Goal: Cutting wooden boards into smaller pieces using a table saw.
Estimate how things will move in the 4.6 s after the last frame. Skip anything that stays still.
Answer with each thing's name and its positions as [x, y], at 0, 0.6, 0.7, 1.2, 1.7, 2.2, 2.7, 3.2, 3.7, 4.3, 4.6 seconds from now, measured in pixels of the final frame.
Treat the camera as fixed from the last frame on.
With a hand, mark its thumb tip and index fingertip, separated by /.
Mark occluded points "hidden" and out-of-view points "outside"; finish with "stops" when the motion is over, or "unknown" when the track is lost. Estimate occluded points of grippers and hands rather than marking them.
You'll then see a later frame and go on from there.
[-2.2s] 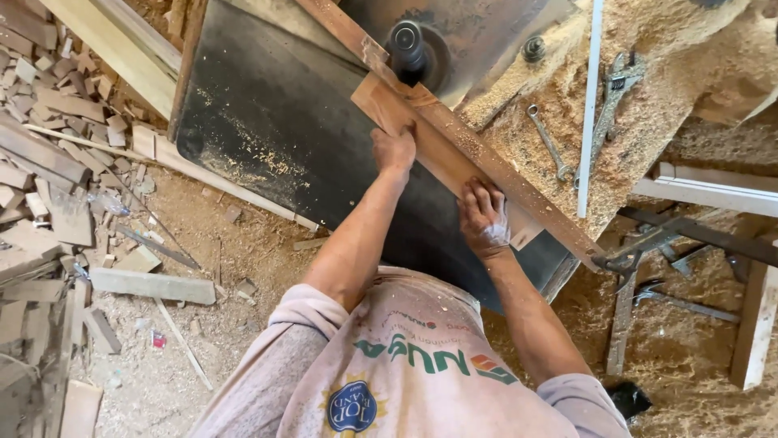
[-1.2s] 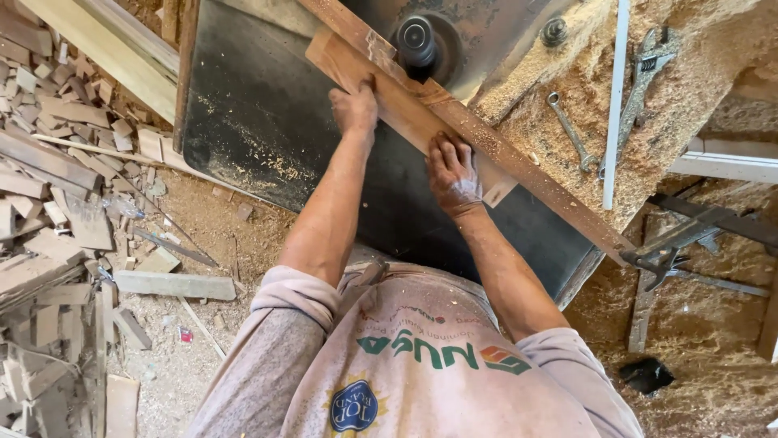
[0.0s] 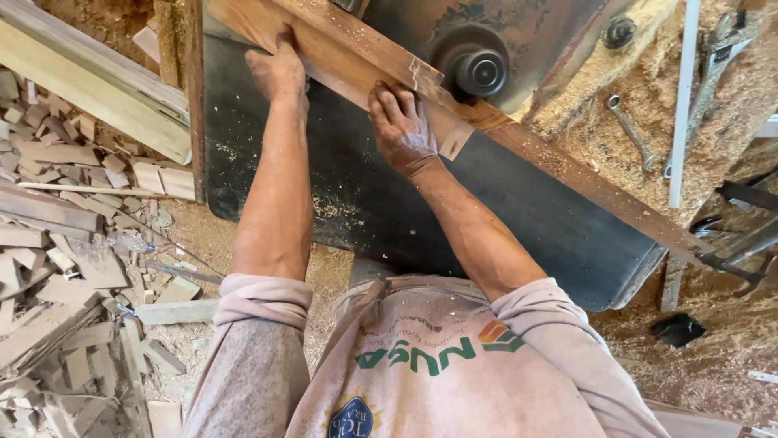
light reddish-brown board with tenon ends: [340, 71] [331, 9] [323, 0] outside outside outside outside outside outside outside hidden
pale yellow board with tenon ends: hidden hidden hidden outside outside outside outside outside outside [203, 194] [210, 218]
left hand: [280, 25]/[274, 54] [217, 32]/[208, 45] [200, 79]/[189, 87] [193, 134]/[173, 141] [200, 136]/[171, 143] [117, 8]/[103, 17] outside outside [30, 57]/[70, 79] [255, 239]/[252, 230] [251, 246]/[249, 237]
right hand: [376, 107]/[371, 89] [274, 69]/[276, 57] [262, 78]/[256, 52] [199, 106]/[194, 52] [107, 76]/[92, 22] [201, 104]/[193, 69] [179, 78]/[180, 53] [182, 82]/[180, 53] [196, 105]/[193, 73] [254, 219]/[260, 170] [281, 243]/[287, 211]

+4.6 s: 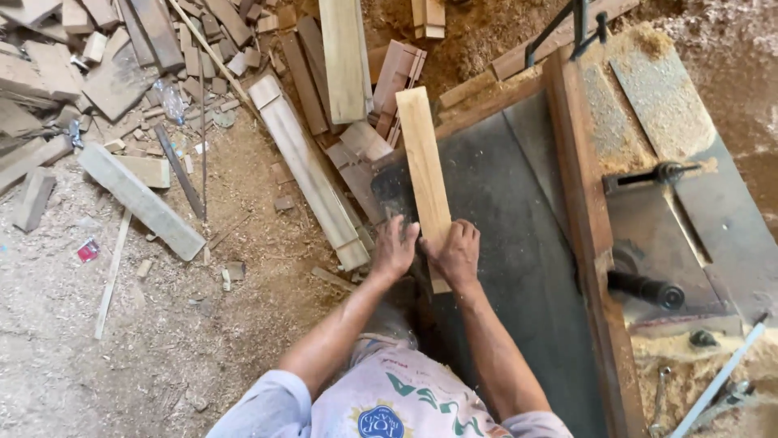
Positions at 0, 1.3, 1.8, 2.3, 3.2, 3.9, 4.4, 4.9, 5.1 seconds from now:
pale yellow board with tenon ends: [425, 185] [521, 429] outside outside outside [594, 426] [619, 431] [626, 419] [624, 412]
left hand: [418, 225]/[402, 216] [440, 335]/[424, 321] [464, 361]/[456, 351] [444, 351]/[425, 331] [538, 406]/[542, 386] [565, 411]/[546, 394] [603, 390]/[569, 370] [605, 369]/[568, 350] [601, 361]/[561, 338]
right hand: [423, 243]/[450, 229] outside outside outside outside outside outside outside outside

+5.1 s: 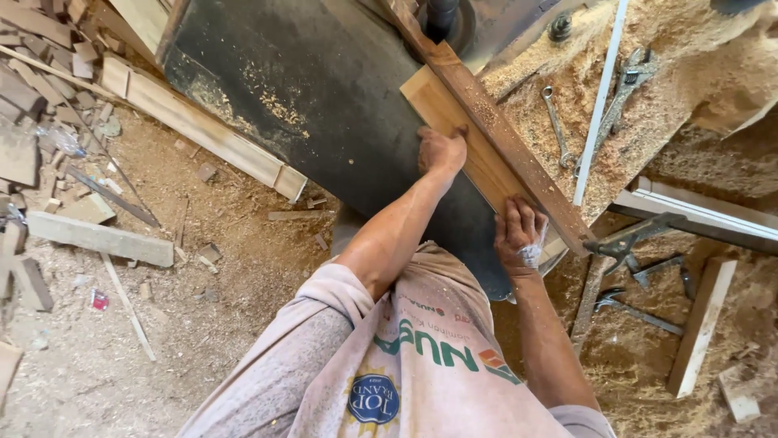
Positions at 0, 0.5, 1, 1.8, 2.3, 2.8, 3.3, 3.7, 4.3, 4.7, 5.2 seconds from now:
pale yellow board with tenon ends: [479, 158] [474, 142] [457, 123] [422, 78] [399, 40] outside outside outside outside outside [466, 157]
left hand: [462, 127]/[425, 131] [453, 112]/[420, 116] [434, 94]/[408, 99] [400, 36]/[375, 55] [403, 31]/[375, 48] [388, 14]/[360, 34] outside outside outside outside [376, 183]/[382, 130]
right hand: [497, 213]/[506, 199] [489, 197]/[500, 182] [471, 175]/[482, 160] [440, 126]/[449, 111] [416, 95]/[423, 75] [393, 55]/[397, 36] [364, 19]/outside outside [261, 59]/[252, 28] [480, 262]/[488, 272] [559, 292]/[576, 280]

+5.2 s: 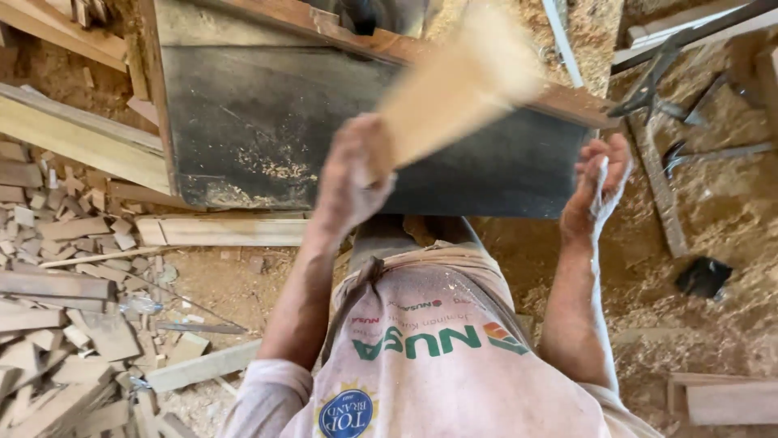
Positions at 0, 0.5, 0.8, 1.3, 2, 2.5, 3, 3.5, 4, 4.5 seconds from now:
pale yellow board with tenon ends: [450, 97] [524, 153] [499, 138] [496, 126] [476, 104] [461, 96] [441, 83] [416, 72] [383, 71] [350, 64]
left hand: [390, 169]/[368, 120] [512, 187]/[509, 168] [482, 166]/[468, 168] [464, 113]/[444, 129] [437, 91]/[419, 111] [420, 85]/[405, 104] [401, 72]/[386, 91] [376, 58]/[364, 78] [341, 55]/[329, 77] [317, 42]/[311, 67]
right hand: [610, 162]/[620, 144] [627, 190]/[637, 180] [572, 181]/[619, 154] [523, 159]/[530, 141] [507, 136]/[509, 117] [491, 127]/[492, 109] [469, 113]/[470, 96] [446, 101]/[445, 85] [424, 93]/[419, 88] [392, 108]/[378, 82]

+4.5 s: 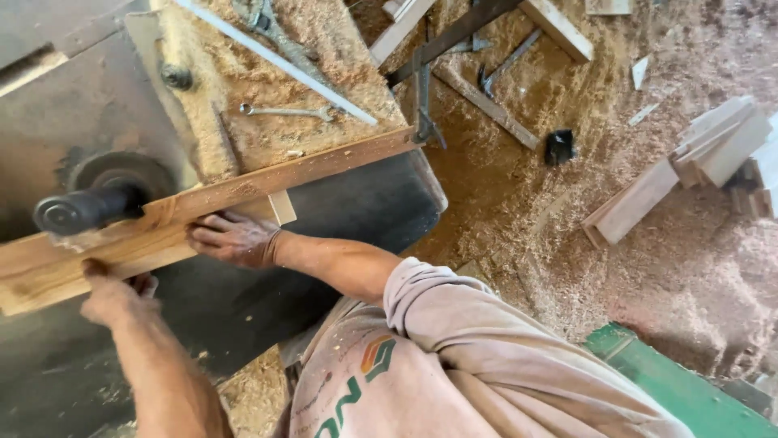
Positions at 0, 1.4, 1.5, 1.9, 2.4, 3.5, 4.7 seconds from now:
pale yellow board with tenon ends: [146, 252] [12, 295] outside outside outside hidden outside
left hand: [90, 264]/[106, 283] [36, 287]/[48, 310] [17, 293]/[30, 316] outside outside outside outside
right hand: [224, 253]/[190, 246] [77, 297]/[40, 295] [56, 304]/[19, 303] outside outside outside outside

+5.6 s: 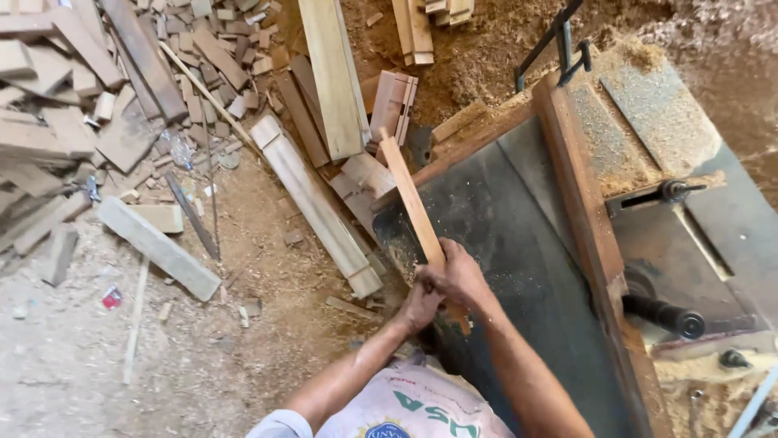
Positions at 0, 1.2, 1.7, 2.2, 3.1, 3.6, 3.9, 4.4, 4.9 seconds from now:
orange-brown board with tenon ends: [422, 227] [486, 348] [452, 419] outside outside outside outside outside outside
left hand: [455, 284]/[454, 288] [452, 386]/[448, 381] [428, 431]/[436, 399] outside/[402, 424] [400, 435]/[412, 408] [557, 435]/[553, 435] outside [626, 437]/[600, 429] [629, 418]/[602, 408]
right hand: [418, 274]/[436, 243] [506, 419]/[526, 409] outside outside outside outside outside outside outside

